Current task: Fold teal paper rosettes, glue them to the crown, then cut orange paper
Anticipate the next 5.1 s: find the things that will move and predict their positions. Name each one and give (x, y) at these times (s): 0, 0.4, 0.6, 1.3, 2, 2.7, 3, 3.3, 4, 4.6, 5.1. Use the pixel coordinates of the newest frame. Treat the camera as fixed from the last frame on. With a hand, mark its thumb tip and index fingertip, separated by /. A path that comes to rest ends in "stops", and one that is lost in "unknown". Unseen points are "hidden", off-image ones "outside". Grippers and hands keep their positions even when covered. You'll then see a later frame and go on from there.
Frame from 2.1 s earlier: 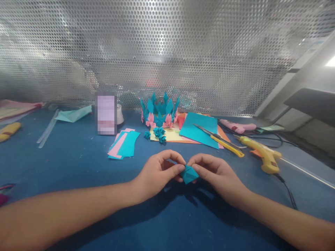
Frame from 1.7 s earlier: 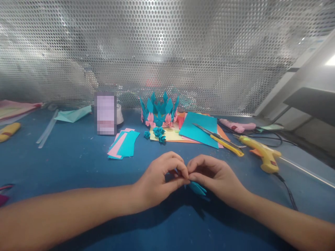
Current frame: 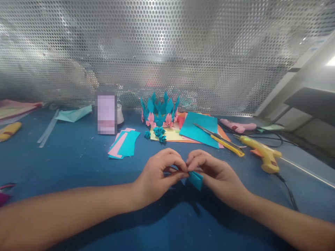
teal paper rosette: (195, 180) (190, 177) (186, 172) (193, 194) (198, 206) (197, 195) (194, 182) (189, 173) (189, 175) (182, 160) (183, 165)
left hand: (187, 175)/(187, 173) (187, 170)/(184, 168) (191, 170)/(189, 171) (192, 191)/(187, 185) (186, 204)/(190, 207) (187, 190)/(188, 197) (192, 179)/(190, 176) (193, 171)/(187, 170) (189, 172)/(187, 171) (183, 158)/(177, 159) (186, 164)/(182, 165)
right hand: (192, 172)/(190, 172) (190, 171)/(186, 167) (190, 172)/(191, 168) (191, 187)/(194, 187) (202, 196)/(204, 201) (197, 187)/(197, 186) (197, 177)/(197, 181) (190, 172)/(194, 174) (188, 178)/(193, 173) (191, 159)/(194, 161) (193, 168)/(190, 170)

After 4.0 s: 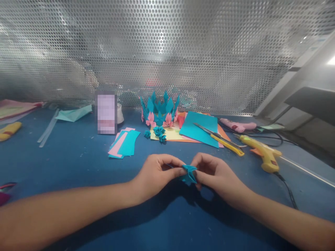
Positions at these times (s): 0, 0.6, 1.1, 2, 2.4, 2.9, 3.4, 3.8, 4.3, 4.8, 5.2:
teal paper rosette: (189, 174) (182, 159) (183, 164) (185, 160) (186, 167) (183, 164) (186, 161) (185, 160) (185, 161) (186, 169) (186, 168)
left hand: (189, 171)/(187, 170) (183, 157)/(177, 158) (186, 164)/(182, 164) (184, 166)/(183, 153) (187, 162)/(187, 170) (184, 157)/(181, 161) (188, 170)/(180, 159) (188, 167)/(180, 160) (187, 165)/(181, 159) (188, 168)/(186, 173) (188, 164)/(186, 163)
right hand: (188, 177)/(193, 173) (191, 158)/(194, 160) (193, 167)/(190, 169) (196, 160)/(195, 164) (194, 166)/(193, 169) (193, 166)/(190, 170) (190, 163)/(189, 168) (192, 163)/(192, 168) (193, 163)/(192, 167) (196, 171)/(191, 172) (195, 168)/(193, 173)

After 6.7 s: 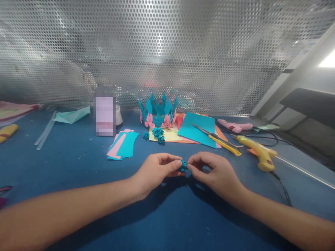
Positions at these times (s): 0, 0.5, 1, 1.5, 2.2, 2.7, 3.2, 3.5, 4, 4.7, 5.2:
teal paper rosette: (184, 166) (184, 166) (184, 171) (187, 177) (188, 174) (188, 192) (194, 208) (197, 211) (199, 210) (225, 250) outside
bunch of teal paper rosettes: (157, 135) (157, 135) (157, 135) (157, 135) (157, 135) (157, 135) (157, 135) (157, 135) (155, 141) (186, 179) (193, 188)
left hand: (185, 163)/(184, 161) (186, 166)/(181, 162) (188, 165)/(187, 165) (194, 174)/(191, 182) (193, 169)/(188, 169) (206, 192)/(193, 196) (218, 219)/(197, 214) (230, 228)/(211, 215) (198, 216)/(217, 214) outside (167, 132)/(170, 113)
right hand: (190, 164)/(189, 168) (190, 167)/(188, 168) (193, 168)/(193, 174) (197, 180)/(190, 181) (195, 171)/(193, 178) (201, 199)/(197, 197) (215, 229)/(205, 216) (216, 223)/(208, 219) (142, 143)/(135, 139) (214, 219)/(191, 202) (190, 187)/(171, 177)

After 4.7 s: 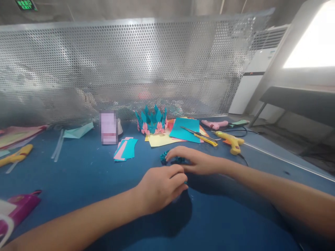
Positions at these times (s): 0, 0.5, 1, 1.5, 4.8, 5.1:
bunch of teal paper rosettes: (169, 158) (172, 163) (178, 171) stops
teal and pink paper crown: (152, 122) (152, 122) (154, 120) (161, 128) (153, 130) (153, 130)
yellow hot glue gun: (231, 141) (231, 141) (231, 141) (231, 141) (215, 127) (214, 127)
left hand: (185, 186)/(184, 185) (156, 132)/(156, 120) (152, 129)/(155, 114) (162, 131)/(168, 124) (151, 142)/(149, 142) (151, 142)/(149, 142)
right hand: (177, 167)/(167, 163) (167, 157)/(158, 156) (184, 153)/(171, 153) (170, 133)/(169, 115) (211, 132)/(208, 134) (212, 136)/(211, 135)

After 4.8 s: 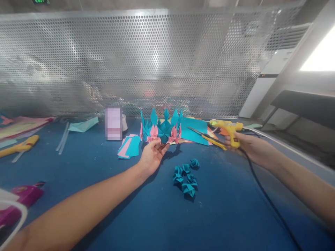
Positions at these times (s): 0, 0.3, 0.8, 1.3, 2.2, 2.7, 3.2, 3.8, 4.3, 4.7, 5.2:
teal and pink paper crown: (162, 128) (162, 129) (162, 129) (162, 129) (160, 128) (164, 129) (170, 129) stops
yellow hot glue gun: (228, 129) (227, 129) (230, 129) (234, 128) (242, 135) (222, 132) (209, 141) (207, 142) (207, 144) stops
left hand: (161, 142)/(158, 142) (161, 142)/(158, 141) (161, 142)/(158, 141) (163, 142)/(161, 142) (164, 141)/(160, 142) (169, 142)/(164, 143) (174, 147)/(171, 149) stops
right hand: (230, 134)/(225, 136) (231, 140)/(229, 137) (232, 137)/(232, 135) (230, 132)/(234, 137) (236, 134)/(245, 148) (221, 137)/(215, 146) (207, 147)/(205, 156) (204, 151)/(210, 156) (204, 153)/(212, 160) (205, 155)/(202, 154) (205, 154)/(205, 156)

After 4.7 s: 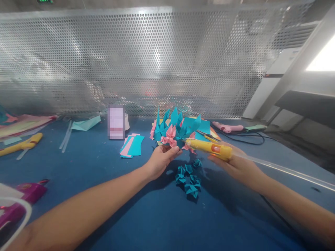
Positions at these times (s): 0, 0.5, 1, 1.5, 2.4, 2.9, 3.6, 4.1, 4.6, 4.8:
teal and pink paper crown: (175, 129) (176, 130) (177, 129) (177, 129) (176, 129) (173, 129) (172, 129) (169, 129) (168, 135) (168, 135)
yellow hot glue gun: (211, 149) (213, 147) (214, 152) (214, 149) (214, 149) (218, 145) (218, 142) (235, 136) (216, 142) (211, 145)
left hand: (180, 147)/(178, 148) (181, 147)/(178, 150) (183, 149)/(180, 151) (183, 149)/(180, 152) (182, 149)/(178, 152) (176, 142)/(174, 146) (176, 142)/(175, 147) (170, 140)/(170, 144) (167, 141)/(184, 155) (188, 156)/(191, 152)
right hand: (210, 157)/(207, 155) (210, 156)/(210, 157) (211, 156)/(214, 157) (212, 155)/(210, 154) (211, 156)/(208, 156) (212, 154)/(205, 158) (216, 143)/(217, 157) (231, 137)/(236, 144) (215, 149)/(211, 150) (214, 154)/(208, 155)

